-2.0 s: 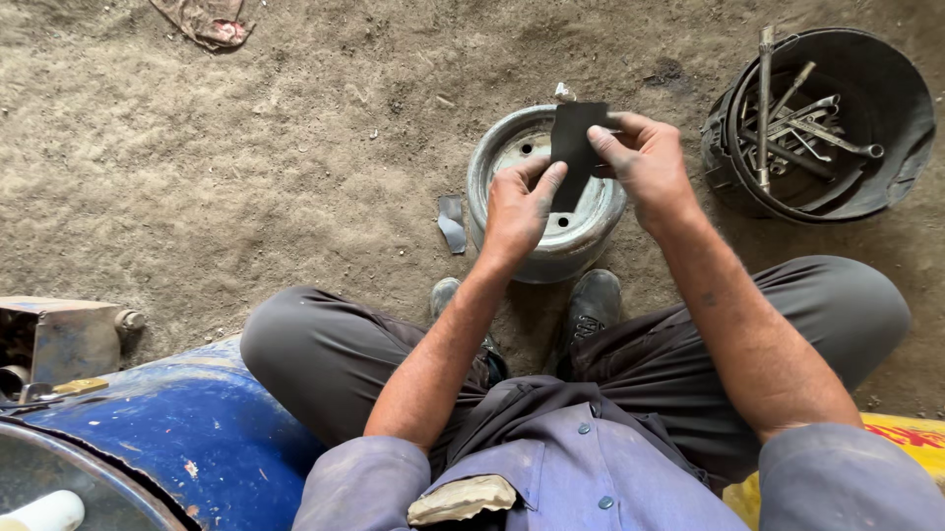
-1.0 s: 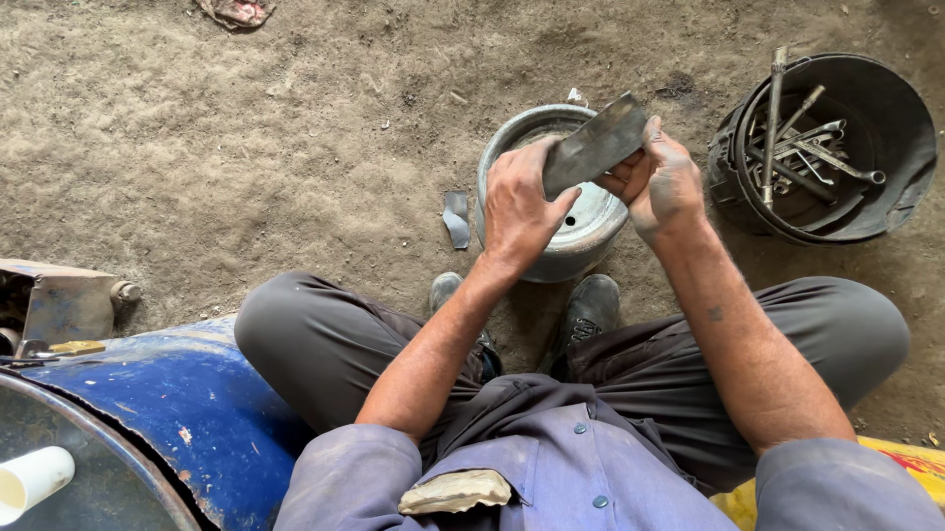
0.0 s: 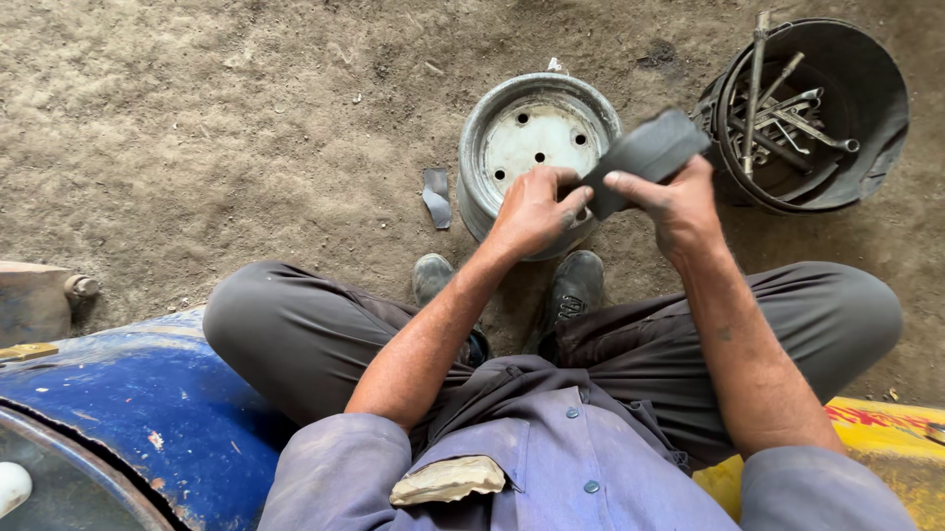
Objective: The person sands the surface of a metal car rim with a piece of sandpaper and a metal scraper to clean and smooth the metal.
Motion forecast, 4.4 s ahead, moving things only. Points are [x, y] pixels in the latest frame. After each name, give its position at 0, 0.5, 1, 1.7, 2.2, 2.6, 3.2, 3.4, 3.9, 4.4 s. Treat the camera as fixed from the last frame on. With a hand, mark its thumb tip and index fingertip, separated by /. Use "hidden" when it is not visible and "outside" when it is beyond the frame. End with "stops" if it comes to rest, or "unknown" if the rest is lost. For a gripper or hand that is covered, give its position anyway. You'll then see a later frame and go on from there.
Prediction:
dark folded sandpaper sheet: [644, 162] [627, 181] [615, 142] [624, 135] [623, 128] [632, 162] [638, 125] [629, 164] [623, 159] [623, 157]
left hand: [588, 192]/[584, 192] [565, 179]/[550, 171] [558, 180]/[540, 138] [503, 124]/[484, 113] [486, 138]/[486, 88] [491, 139]/[484, 96] [492, 135]/[483, 99] [491, 137]/[481, 97] [493, 135]/[483, 98] [499, 129]/[484, 98]
right hand: [616, 180]/[628, 150] [616, 169]/[625, 164] [613, 114]/[629, 137] [617, 109]/[641, 128] [625, 105]/[644, 124] [626, 143]/[644, 158] [630, 110]/[642, 117] [627, 142]/[633, 150] [623, 140]/[636, 152] [621, 135]/[627, 149]

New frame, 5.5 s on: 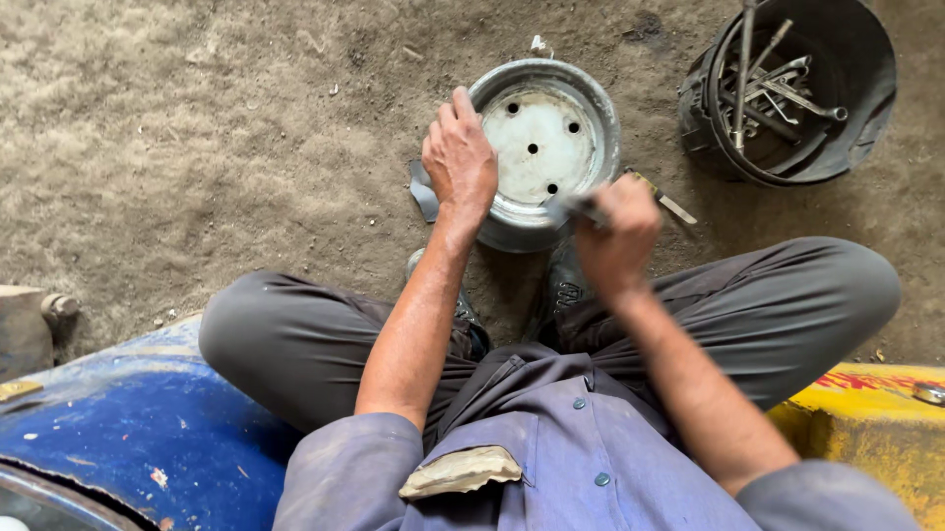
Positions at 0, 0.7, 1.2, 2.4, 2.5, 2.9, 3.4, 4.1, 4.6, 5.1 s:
dark folded sandpaper sheet: [577, 209] [588, 190] [546, 190] [617, 117] [598, 86] [604, 87] [488, 59] [483, 58] [472, 76] [603, 39]
left hand: [477, 118]/[461, 94] [482, 117]/[461, 95] [481, 116]/[460, 97] [480, 116]/[459, 99] [482, 119]/[460, 99] [478, 118]/[459, 100] [480, 124]/[456, 101] [483, 118]/[462, 117] [484, 122]/[423, 89] [486, 122]/[456, 99]
right hand: [570, 195]/[586, 206] [578, 171]/[594, 184] [551, 197]/[566, 193] [608, 118]/[631, 116] [588, 78]/[613, 82] [599, 97]/[616, 88] [496, 59]/[513, 42] [489, 63]/[505, 54] [475, 79]/[493, 68] [593, 47]/[608, 40]

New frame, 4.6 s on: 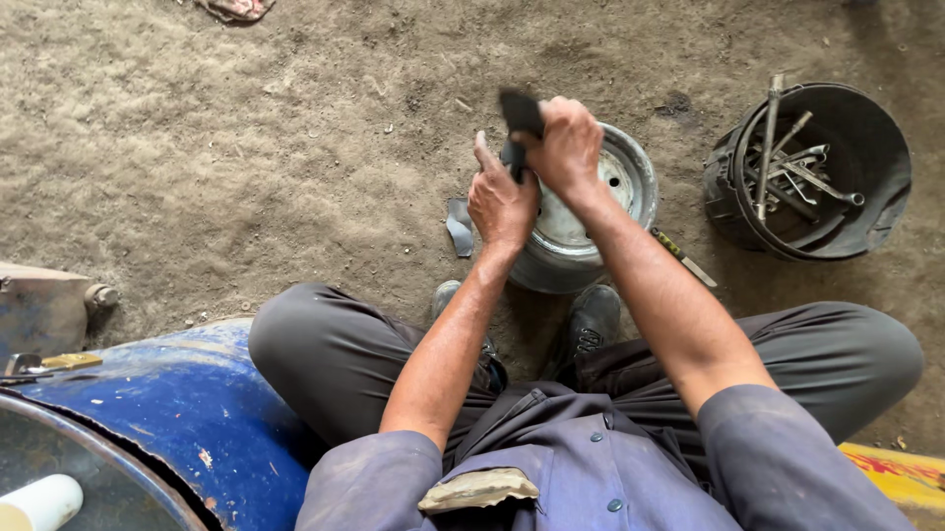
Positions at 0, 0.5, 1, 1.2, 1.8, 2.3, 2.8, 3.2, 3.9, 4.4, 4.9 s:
dark folded sandpaper sheet: [520, 125] [641, 106] [659, 166] [668, 138] [672, 157] [741, 176] [661, 227] [636, 244] stops
metal scraper with yellow-black handle: [681, 257] [681, 257] [681, 257] [681, 257] [681, 257] [681, 257] [681, 257] [768, 179] [787, 117] [704, 169] [709, 166]
left hand: [525, 166]/[474, 131] [527, 166]/[503, 143] [527, 163]/[511, 153] [528, 165]/[513, 156] [533, 158]/[515, 149] [536, 161]/[519, 147] [528, 165]/[515, 147] [532, 157]/[515, 135] [537, 168]/[519, 127] [592, 202]/[583, 154] [593, 200]/[580, 157]
right hand: [520, 128]/[537, 120] [629, 112]/[644, 108] [644, 171]/[652, 169] [641, 155]/[663, 152] [649, 169]/[659, 159] [691, 192]/[696, 189] [637, 238]/[646, 237] [650, 228]/[666, 245] [719, 155]/[717, 150] [694, 159]/[676, 146] [674, 166]/[672, 169]

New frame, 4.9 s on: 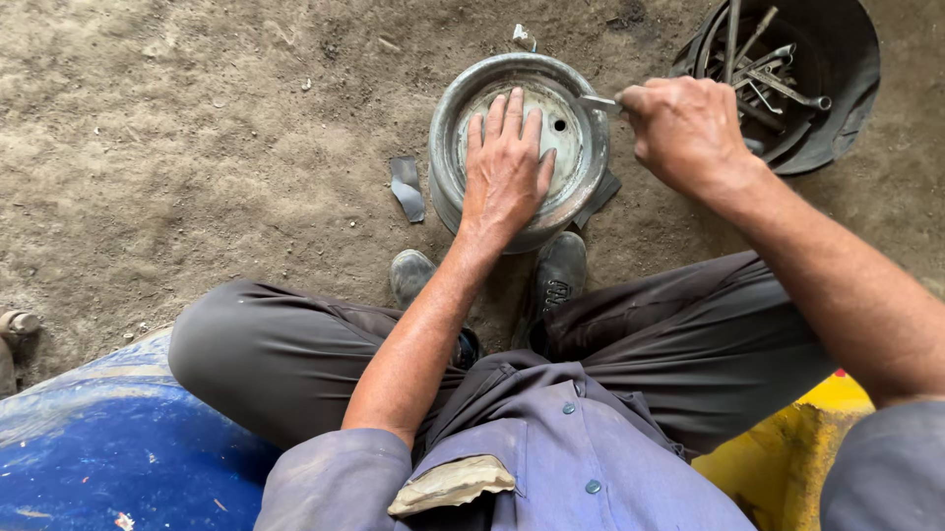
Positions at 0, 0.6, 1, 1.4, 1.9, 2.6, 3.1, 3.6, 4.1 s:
metal scraper with yellow-black handle: [667, 121] [648, 123] [659, 116] [644, 111] [651, 139] [666, 129] [709, 141] [729, 139] [732, 172]
right hand: [636, 106]/[634, 110] [628, 131]/[653, 149] [627, 114]/[659, 136] [613, 103]/[624, 108] [626, 133]/[620, 129] [618, 101]/[630, 110] [621, 116]/[620, 131] [617, 125]/[621, 153] [617, 145]/[610, 161]

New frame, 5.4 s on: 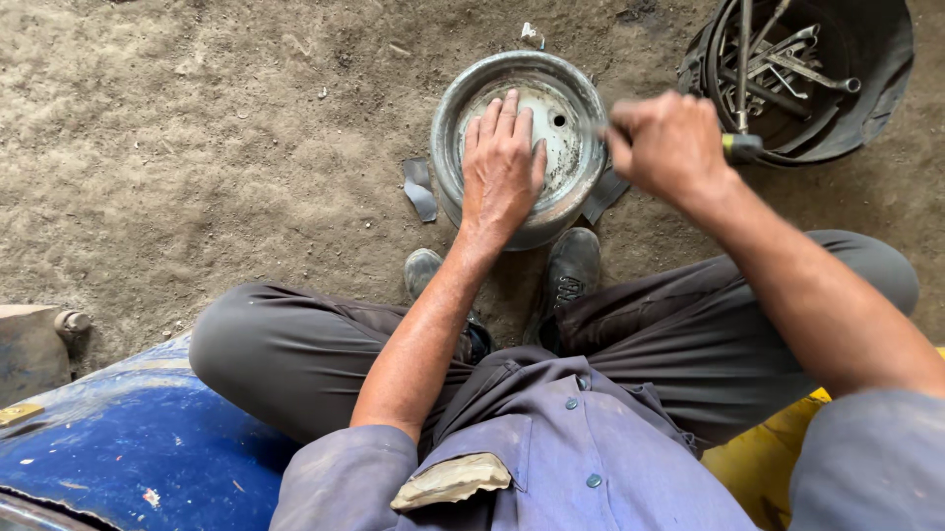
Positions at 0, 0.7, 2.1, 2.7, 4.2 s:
metal scraper with yellow-black handle: [672, 139] [664, 72] [664, 38] [653, 33] [686, 90]
right hand: [608, 129]/[629, 144] [595, 73]/[628, 89] [598, 62]/[598, 66] [583, 54]/[598, 57] [623, 103]/[610, 105]

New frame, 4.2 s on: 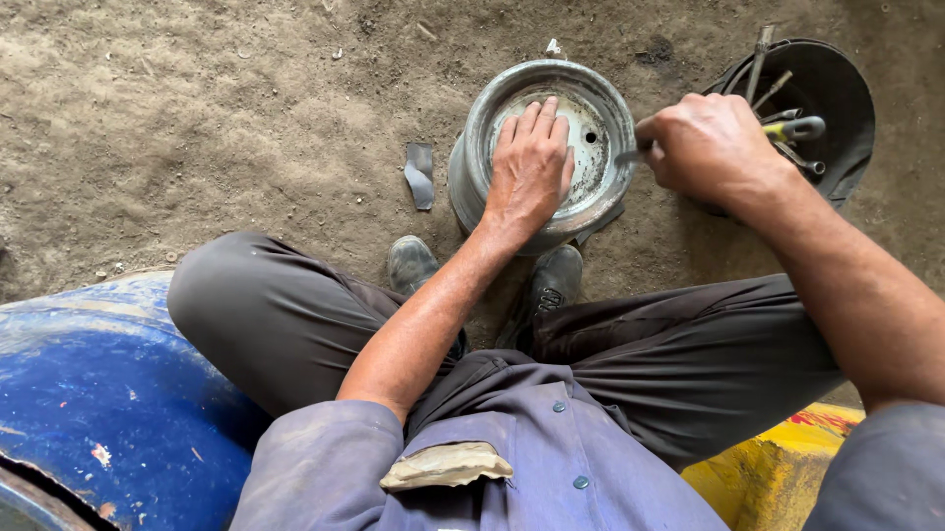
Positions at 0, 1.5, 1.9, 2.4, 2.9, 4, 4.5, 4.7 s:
metal scraper with yellow-black handle: [716, 142] [719, 129] [707, 94] [707, 89] [739, 87] [717, 144] [730, 160] [708, 190]
right hand: [656, 140]/[641, 139] [662, 121]/[670, 118] [644, 99]/[639, 106] [644, 88]/[642, 104] [672, 69]/[679, 87] [655, 142]/[637, 145] [662, 151]/[652, 154] [648, 181]/[637, 176]

